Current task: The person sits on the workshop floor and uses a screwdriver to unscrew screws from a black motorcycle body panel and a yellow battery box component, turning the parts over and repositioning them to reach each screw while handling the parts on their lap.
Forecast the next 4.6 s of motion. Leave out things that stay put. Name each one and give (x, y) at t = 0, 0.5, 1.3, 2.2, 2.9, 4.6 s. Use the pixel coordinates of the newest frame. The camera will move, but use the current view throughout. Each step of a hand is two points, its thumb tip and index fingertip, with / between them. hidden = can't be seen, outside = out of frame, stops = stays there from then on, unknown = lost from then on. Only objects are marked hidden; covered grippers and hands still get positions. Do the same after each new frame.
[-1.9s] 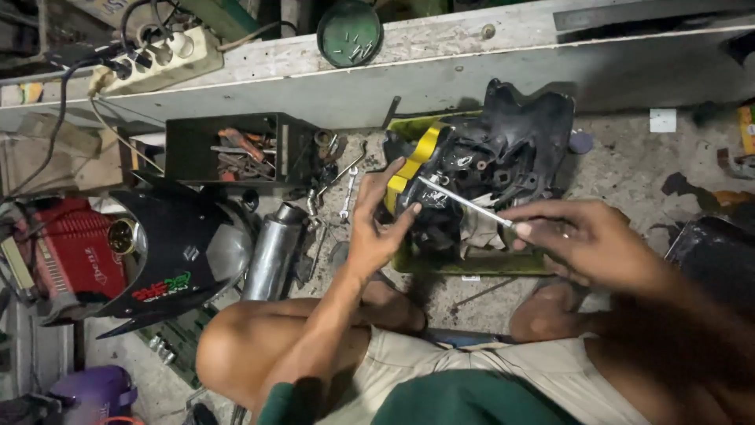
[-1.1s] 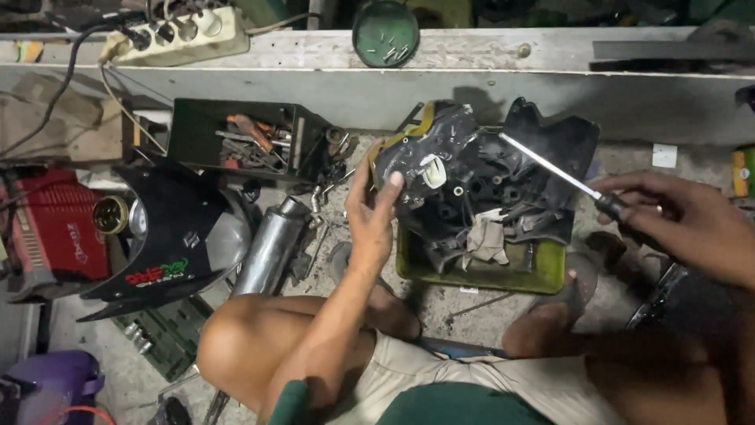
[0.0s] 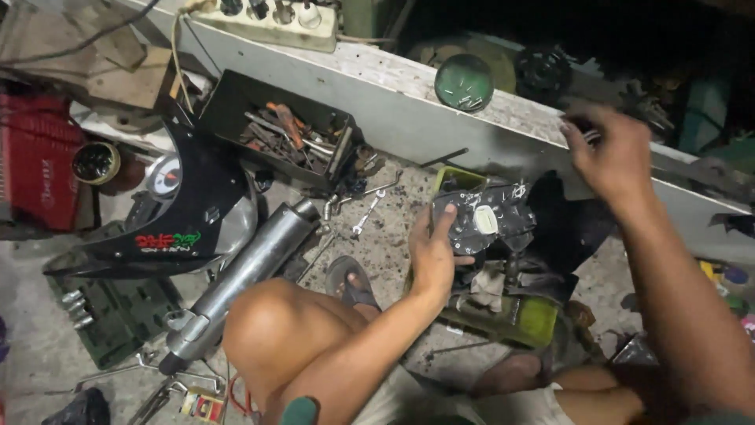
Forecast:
black plastic housing with yellow rim and white connector: (484, 217) (468, 210) (510, 200) (507, 191) (494, 180) (479, 167)
long screwdriver with black and yellow handle: (520, 269) (520, 269) (520, 269) hidden (523, 237) (684, 234)
small silver screw: hidden hidden (566, 203) (502, 235) hidden hidden
left hand: (447, 210)/(448, 199) (439, 207)/(420, 199) (456, 214)/(470, 198) (478, 218)/(470, 198) (450, 211)/(451, 181) (472, 228)/(431, 169)
right hand: (568, 130)/(570, 114) (465, 95)/(464, 86) (575, 217)/(583, 199) (516, 244)/(513, 242) (526, 253)/(537, 231) (743, 241)/(754, 206)

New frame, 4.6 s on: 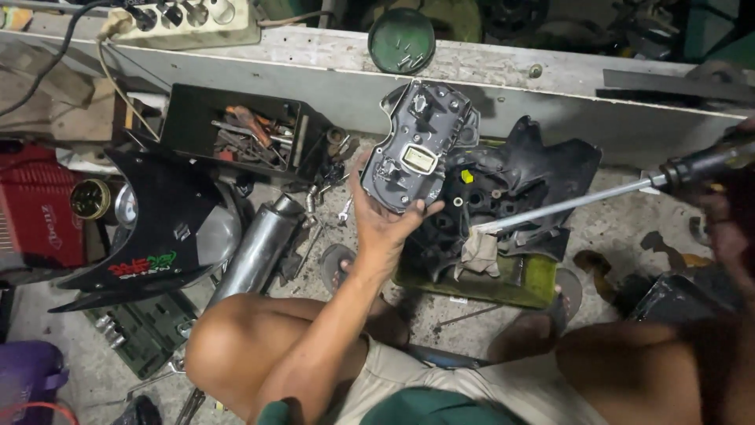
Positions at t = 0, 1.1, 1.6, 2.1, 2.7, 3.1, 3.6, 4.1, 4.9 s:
black plastic housing with yellow rim and white connector: (420, 144) (430, 153) (431, 153) (449, 172) (488, 172) (477, 164) (465, 158) (463, 160) (475, 166)
long screwdriver with black and yellow handle: (656, 181) (531, 214) (522, 219) (522, 221) (586, 211) (579, 212) (582, 211) (578, 217) (573, 213)
left hand: (423, 211)/(371, 154) (430, 224)/(383, 155) (433, 224)/(385, 153) (444, 229)/(408, 165) (470, 232)/(443, 164) (463, 227)/(425, 158) (460, 224)/(414, 153) (457, 226)/(413, 156) (460, 230)/(423, 160)
right hand: (728, 177)/(741, 133) (592, 240)/(619, 192) (564, 236)/(659, 181) (549, 240)/(616, 188) (598, 225)/(678, 151) (592, 218)/(624, 165) (597, 226)/(657, 181) (594, 229)/(660, 189) (611, 220)/(728, 165)

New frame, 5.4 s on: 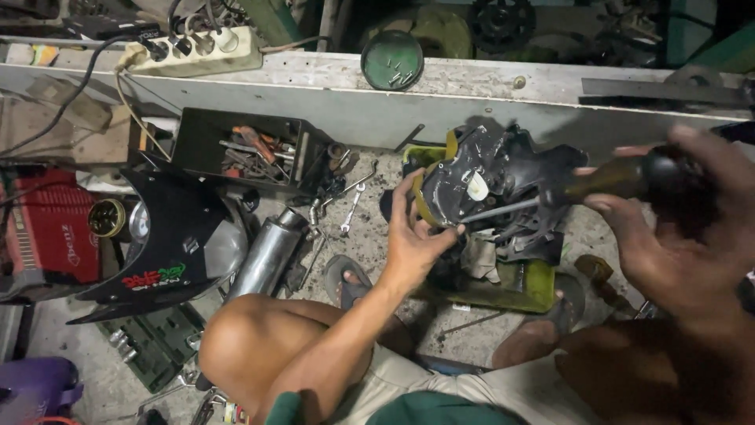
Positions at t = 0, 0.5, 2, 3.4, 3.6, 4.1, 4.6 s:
black plastic housing with yellow rim and white connector: (465, 177) (467, 179) (538, 164) (524, 173) (522, 174) (525, 179) (524, 183)
long screwdriver with black and yellow handle: (545, 198) (547, 207) (653, 213) (622, 211) (642, 205) (636, 195) (629, 203)
left hand: (456, 237)/(419, 174) (458, 239)/(421, 174) (517, 223)/(494, 151) (498, 232)/(478, 160) (500, 232)/(474, 161) (503, 236)/(478, 164) (499, 239)/(476, 168)
right hand: (592, 201)/(680, 134) (588, 216)/(694, 169) (699, 229)/outside (637, 228)/(754, 177) (681, 223)/outside (675, 210)/outside (664, 213)/outside

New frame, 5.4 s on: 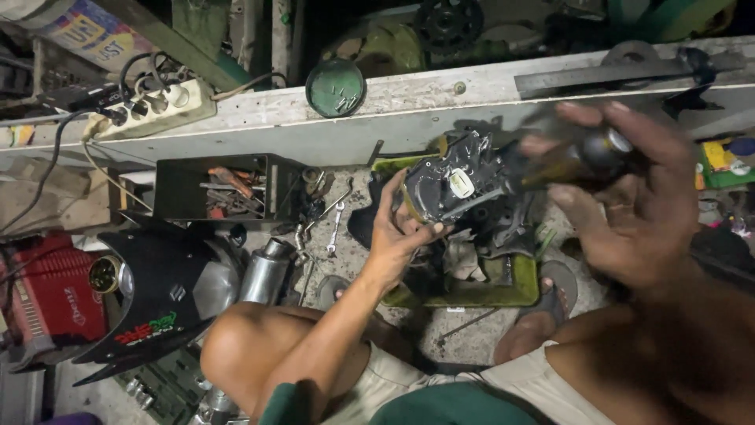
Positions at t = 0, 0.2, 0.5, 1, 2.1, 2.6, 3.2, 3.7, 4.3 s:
black plastic housing with yellow rim and white connector: (451, 178) (456, 183) (443, 176) (445, 178) (443, 177) (450, 185) (452, 192) (430, 167) (433, 176)
long screwdriver with black and yellow handle: (510, 187) (508, 193) (512, 187) (506, 189) (503, 186) (514, 182) (507, 189) (587, 185) (538, 194)
left hand: (435, 233)/(404, 171) (438, 240)/(410, 175) (430, 234)/(396, 171) (432, 235)/(400, 172) (429, 235)/(398, 170) (431, 242)/(405, 174) (431, 245)/(406, 178) (410, 223)/(375, 163) (396, 229)/(384, 173)
right hand: (554, 198)/(615, 117) (546, 195)/(593, 131) (535, 178)/(641, 119) (534, 185)/(596, 116) (554, 186)/(584, 134) (569, 181)/(641, 66) (541, 194)/(584, 130) (545, 196)/(574, 137) (591, 203)/(608, 155)

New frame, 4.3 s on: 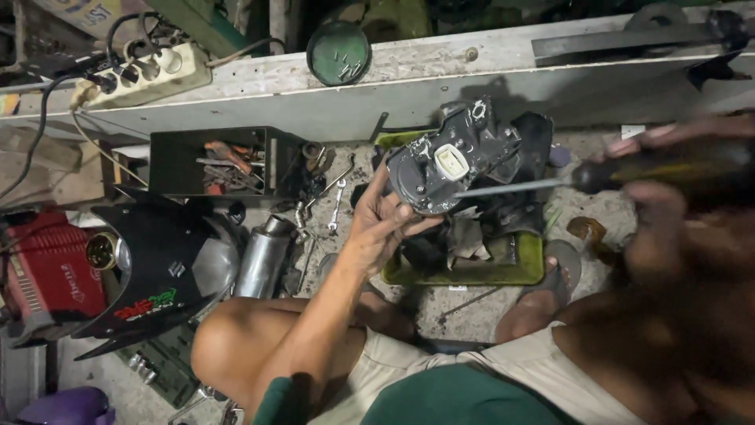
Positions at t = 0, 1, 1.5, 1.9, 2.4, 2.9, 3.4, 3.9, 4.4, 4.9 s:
black plastic housing with yellow rim and white connector: (453, 157) (441, 157) (425, 155) (426, 156) (437, 172) (448, 192) (450, 203) (444, 192) (444, 188) (434, 199)
long screwdriver with black and yellow handle: (573, 181) (495, 210) (479, 211) (470, 207) (467, 213) (469, 213) (462, 217) (478, 196) (520, 180) (533, 197)
left hand: (411, 213)/(400, 152) (404, 204)/(409, 186) (405, 207)/(403, 191) (406, 205)/(401, 185) (412, 205)/(411, 184) (418, 197)/(426, 205) (422, 204)/(431, 209) (407, 196)/(419, 203) (398, 211)/(412, 194) (382, 225)/(394, 197)
right hand: (634, 193)/(659, 140) (512, 236)/(512, 213) (499, 229)/(515, 191) (499, 225)/(541, 182) (510, 248)/(498, 200) (506, 236)/(502, 198) (491, 233)/(498, 182) (492, 198)/(533, 135) (554, 150)/(564, 113) (495, 199)/(507, 207)

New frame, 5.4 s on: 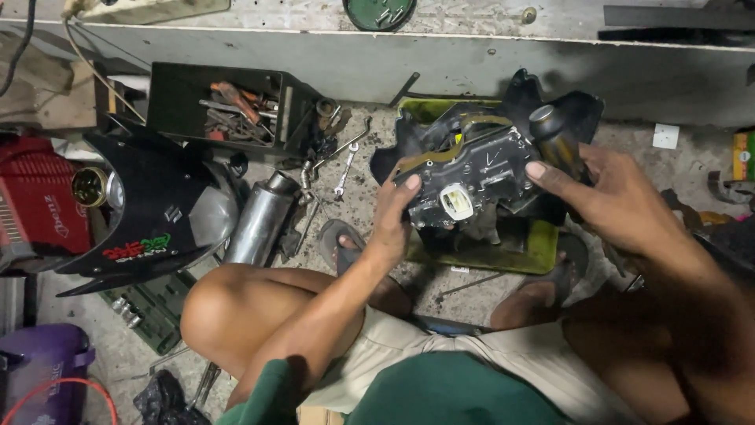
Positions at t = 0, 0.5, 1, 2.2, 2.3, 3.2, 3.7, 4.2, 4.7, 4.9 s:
black plastic housing with yellow rim and white connector: (467, 175) (466, 172) (462, 156) (459, 158) (461, 159) (428, 142) (433, 155) (434, 166) (436, 175) (437, 189)
long screwdriver with black and yellow handle: (574, 181) (575, 180) (710, 168) (547, 215) (541, 224) (516, 195) (526, 211) (535, 220) (528, 224) (534, 232)
left hand: (418, 185)/(437, 160) (417, 176)/(438, 157) (438, 189)/(425, 154) (441, 198)/(425, 166) (441, 198)/(426, 165) (423, 181)/(401, 157) (426, 191)/(404, 164) (429, 197)/(411, 168) (431, 203)/(416, 177) (434, 210)/(419, 179)
right hand: (535, 180)/(539, 185) (538, 175)/(536, 168) (719, 161)/(705, 152) (562, 210)/(557, 201) (603, 198)/(550, 204) (554, 242)/(595, 201) (571, 280)/(578, 225) (565, 235)/(559, 237) (541, 241)/(540, 232) (549, 240)/(538, 242)

